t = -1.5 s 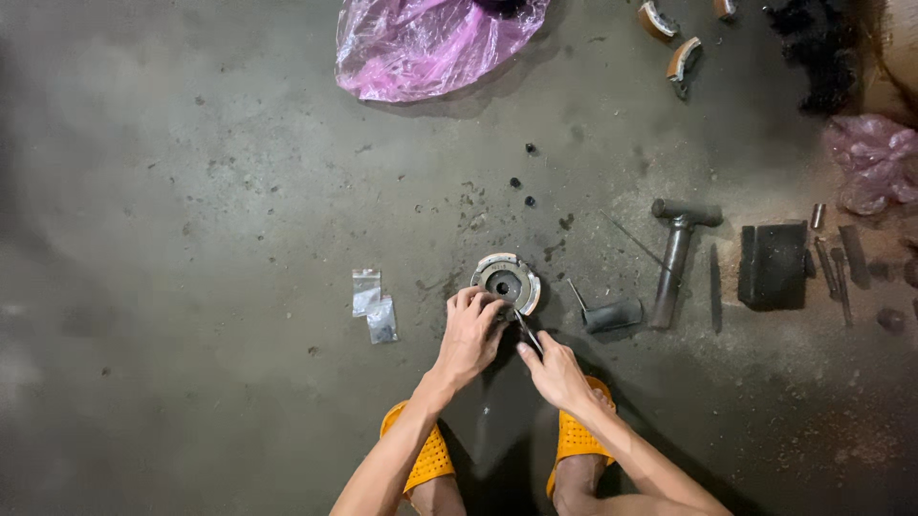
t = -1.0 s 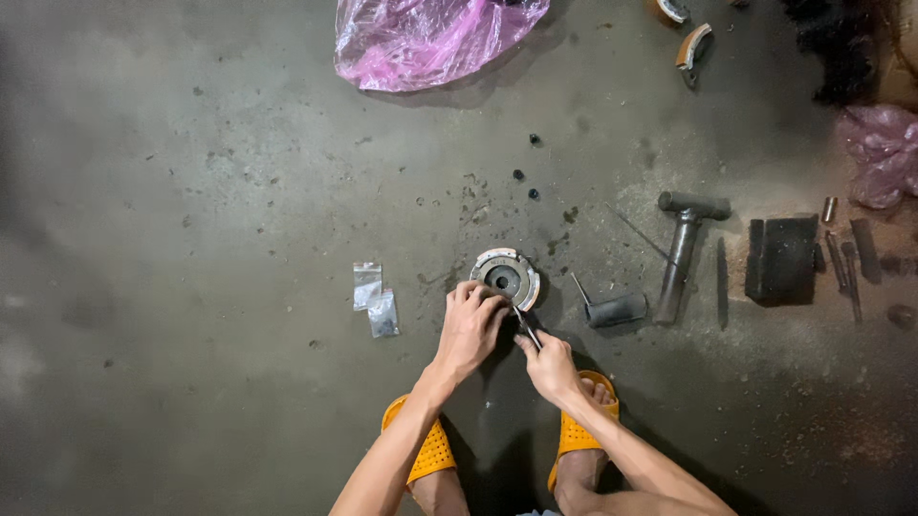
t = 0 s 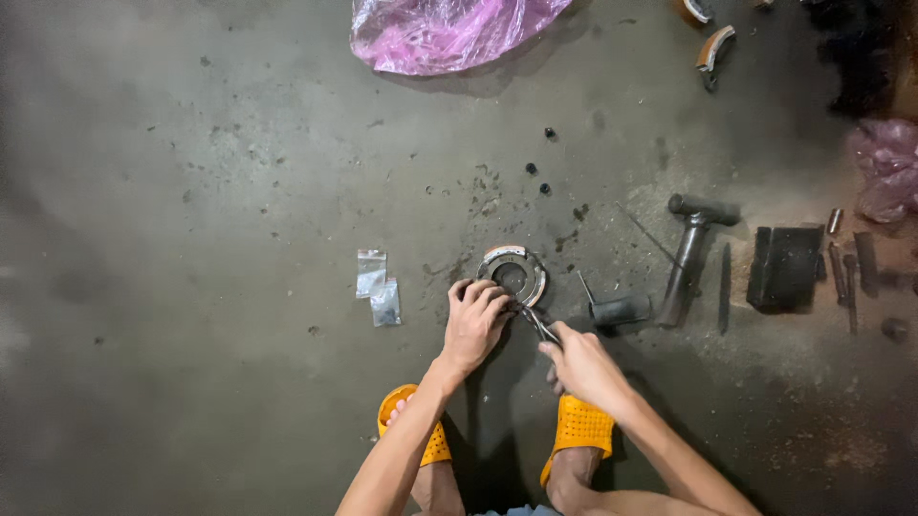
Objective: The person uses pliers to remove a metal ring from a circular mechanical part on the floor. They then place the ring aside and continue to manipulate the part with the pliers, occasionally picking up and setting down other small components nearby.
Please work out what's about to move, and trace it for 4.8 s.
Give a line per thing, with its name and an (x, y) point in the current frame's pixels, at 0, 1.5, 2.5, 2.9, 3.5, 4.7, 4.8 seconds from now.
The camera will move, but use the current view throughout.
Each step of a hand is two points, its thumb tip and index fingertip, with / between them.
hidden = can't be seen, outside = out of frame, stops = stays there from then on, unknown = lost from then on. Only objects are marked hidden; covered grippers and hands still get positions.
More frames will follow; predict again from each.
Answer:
metal pliers: (545, 331) (538, 311) (538, 316) (545, 315) (524, 311) (549, 329) (547, 326)
left hand: (510, 314)/(508, 299) (506, 310)/(508, 299) (505, 309)/(509, 301) (510, 311)/(512, 292) (489, 318)/(488, 286) (500, 318)/(507, 310) (497, 317)/(507, 308)
right hand: (543, 346)/(540, 345) (528, 306)/(540, 333) (533, 305)/(547, 331) (539, 317)/(550, 337) (525, 323)/(531, 324) (548, 316)/(547, 334) (549, 312)/(552, 332)

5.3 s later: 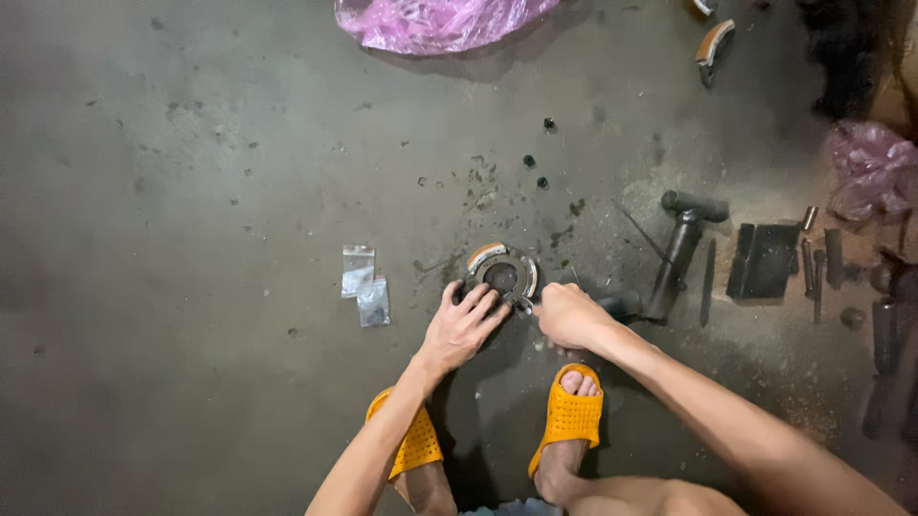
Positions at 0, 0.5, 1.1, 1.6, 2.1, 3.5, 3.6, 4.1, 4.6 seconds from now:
metal pliers: (539, 312) (536, 311) (550, 326) (562, 317) (539, 346) (501, 334) (500, 332) (500, 335) (550, 309)
small metal retaining ring: (420, 181) (420, 181) (420, 181) hidden hidden (487, 321) (486, 319) (489, 323) hidden
left hand: (492, 318)/(506, 307) (492, 315)/(508, 302) (508, 321)/(475, 258) (400, 210)/(412, 174) (401, 182)/(407, 180) (484, 322)/(481, 324) (481, 323)/(482, 324) (485, 326)/(484, 328) (461, 264)/(460, 221)
right hand: (534, 314)/(547, 334) (535, 311)/(546, 324) (560, 337)/(553, 329) (554, 330)/(550, 338) (538, 355)/(536, 372) (498, 343)/(507, 359) (496, 344)/(510, 355) (500, 338)/(510, 358) (547, 324)/(542, 336)

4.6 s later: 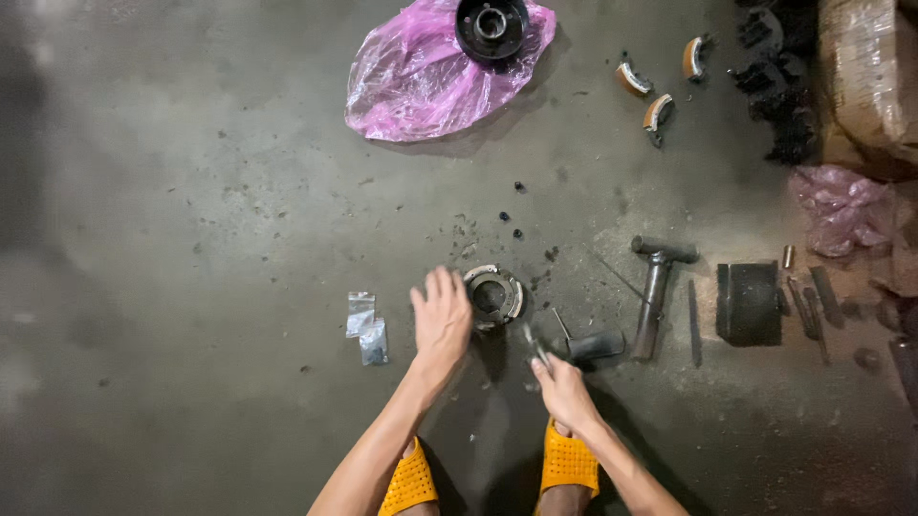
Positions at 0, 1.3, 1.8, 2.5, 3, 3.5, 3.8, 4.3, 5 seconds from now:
metal pliers: (538, 348) (518, 351) stops
left hand: (454, 308)/(452, 271) (407, 319)/(405, 308) (436, 327)/(431, 321) (445, 372)/(444, 372) (462, 349)/(464, 352) (490, 330)/(485, 324) (495, 341)/(492, 333) stops
right hand: (535, 362)/(533, 375) (503, 355)/(517, 378) (503, 353)/(518, 376) (503, 354)/(518, 375) (505, 349)/(518, 373) (504, 354)/(511, 372) stops

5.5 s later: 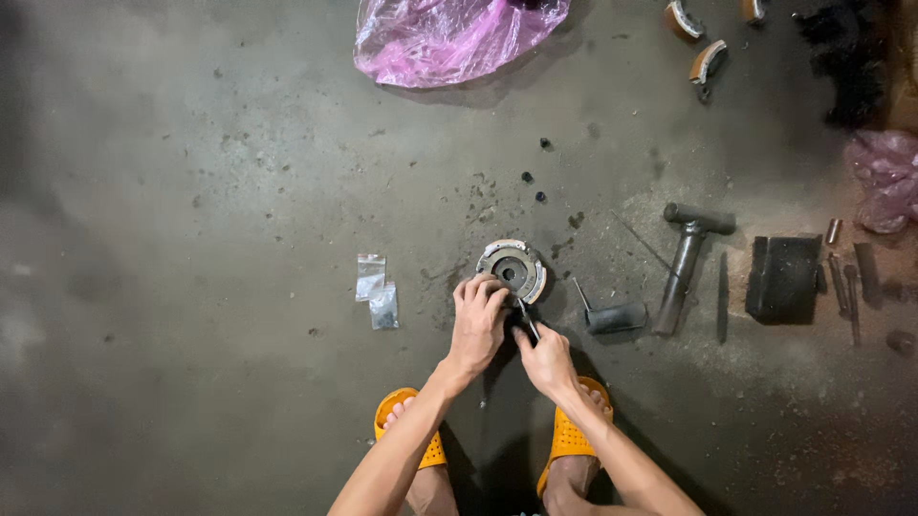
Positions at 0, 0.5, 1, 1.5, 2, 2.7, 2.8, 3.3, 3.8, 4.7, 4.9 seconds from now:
metal pliers: (529, 322) (536, 332) (528, 316) (528, 312) (528, 312) (517, 307) (531, 319) (517, 315) (491, 320) (518, 321) (551, 328)
small metal retaining ring: hidden hidden hidden hidden hidden hidden hidden (453, 248) (466, 300) hidden hidden
left hand: (508, 308)/(506, 295) (486, 313)/(492, 306) (478, 308)/(493, 303) (481, 309)/(495, 303) (487, 311)/(496, 304) (426, 204)/(445, 189) (428, 197)/(441, 188) (456, 260)/(456, 244) (463, 304)/(462, 305) (441, 286)/(454, 277) (421, 243)/(424, 239)
right hand: (518, 324)/(526, 340) (533, 331)/(532, 338) (523, 310)/(528, 317) (527, 310)/(541, 324) (527, 311)/(537, 325) (514, 321)/(527, 328) (523, 324)/(531, 329) (515, 325)/(516, 341) (483, 328)/(496, 348) (515, 327)/(518, 351) (549, 337)/(535, 351)

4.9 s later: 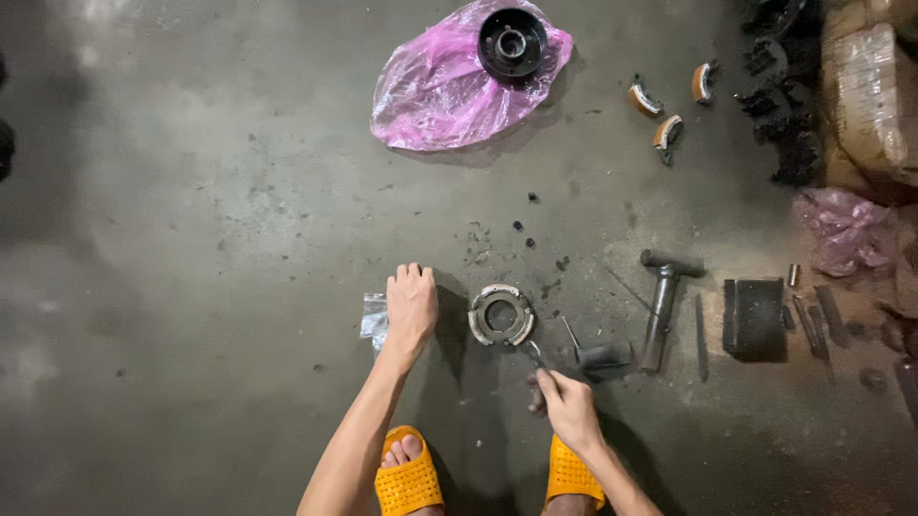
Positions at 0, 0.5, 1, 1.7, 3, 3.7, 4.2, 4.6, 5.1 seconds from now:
metal pliers: (542, 364) (555, 389) (536, 376) (525, 363) (518, 360) (519, 362) (519, 360) (526, 368) (525, 355)
left hand: (421, 286)/(424, 282) (509, 353)/(518, 292) (503, 363)/(507, 290) (495, 357)/(504, 291) (483, 362)/(481, 357) (499, 340)/(491, 335) (496, 345)/(500, 340) (491, 349)/(493, 336) (474, 345)/(487, 340)
right hand: (540, 372)/(527, 387) (550, 395)/(538, 405) (533, 384)/(533, 392) (515, 369)/(525, 383) (507, 366)/(507, 370) (508, 361)/(517, 380) (507, 360)/(518, 381) (523, 373)/(524, 381) (512, 349)/(523, 376)

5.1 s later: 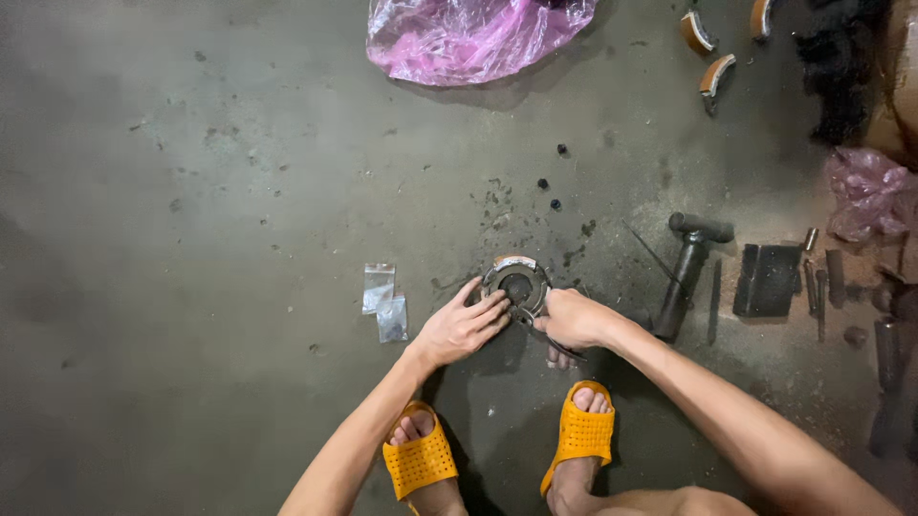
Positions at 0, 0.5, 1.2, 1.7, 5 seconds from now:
round metal clutch shoe assembly: (515, 290) (513, 283) (515, 281) (518, 291) outside
metal pliers: (546, 334) (540, 324) (535, 321) (541, 328) (606, 243)
right hand: (533, 327)/(545, 356) (528, 332)/(544, 347) (535, 326)/(546, 336) (538, 324)/(546, 337) (559, 60)/(556, 33)

